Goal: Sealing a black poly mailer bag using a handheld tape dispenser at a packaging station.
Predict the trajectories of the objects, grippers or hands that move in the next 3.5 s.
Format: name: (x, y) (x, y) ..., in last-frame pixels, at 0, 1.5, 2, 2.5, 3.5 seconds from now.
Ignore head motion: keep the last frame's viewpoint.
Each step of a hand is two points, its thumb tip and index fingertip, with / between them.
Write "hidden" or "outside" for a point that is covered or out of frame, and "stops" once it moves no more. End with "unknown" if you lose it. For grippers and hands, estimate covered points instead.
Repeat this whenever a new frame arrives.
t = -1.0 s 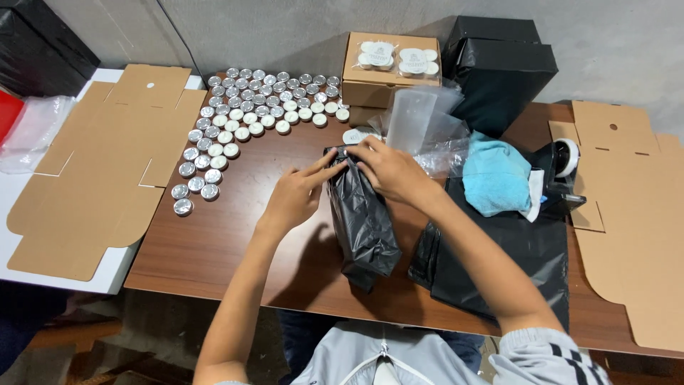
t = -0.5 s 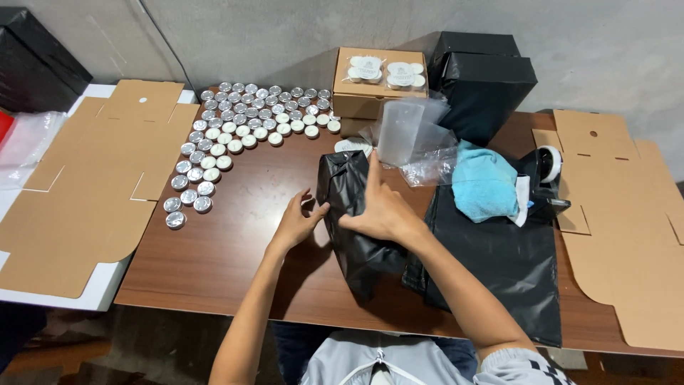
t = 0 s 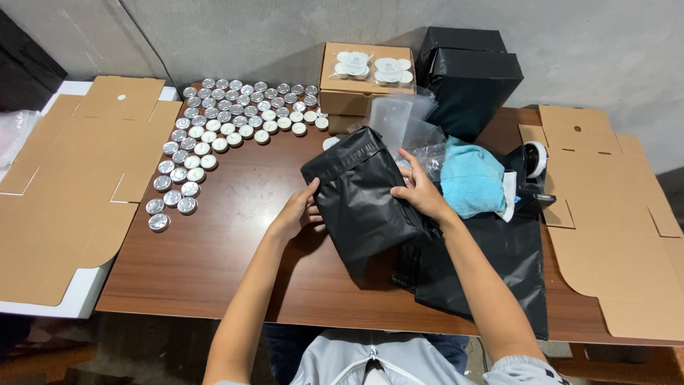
black poly mailer package: (361, 203) (372, 148) stops
left hand: (322, 179)/(322, 191) (352, 148)/(327, 114) (349, 157)/(329, 125) (356, 219)/(329, 189) (357, 225)/(341, 197)
right hand: (392, 192)/(398, 150) (388, 173)/(398, 143) (391, 178)/(404, 142) (392, 224)/(410, 199) (391, 225)/(409, 201)

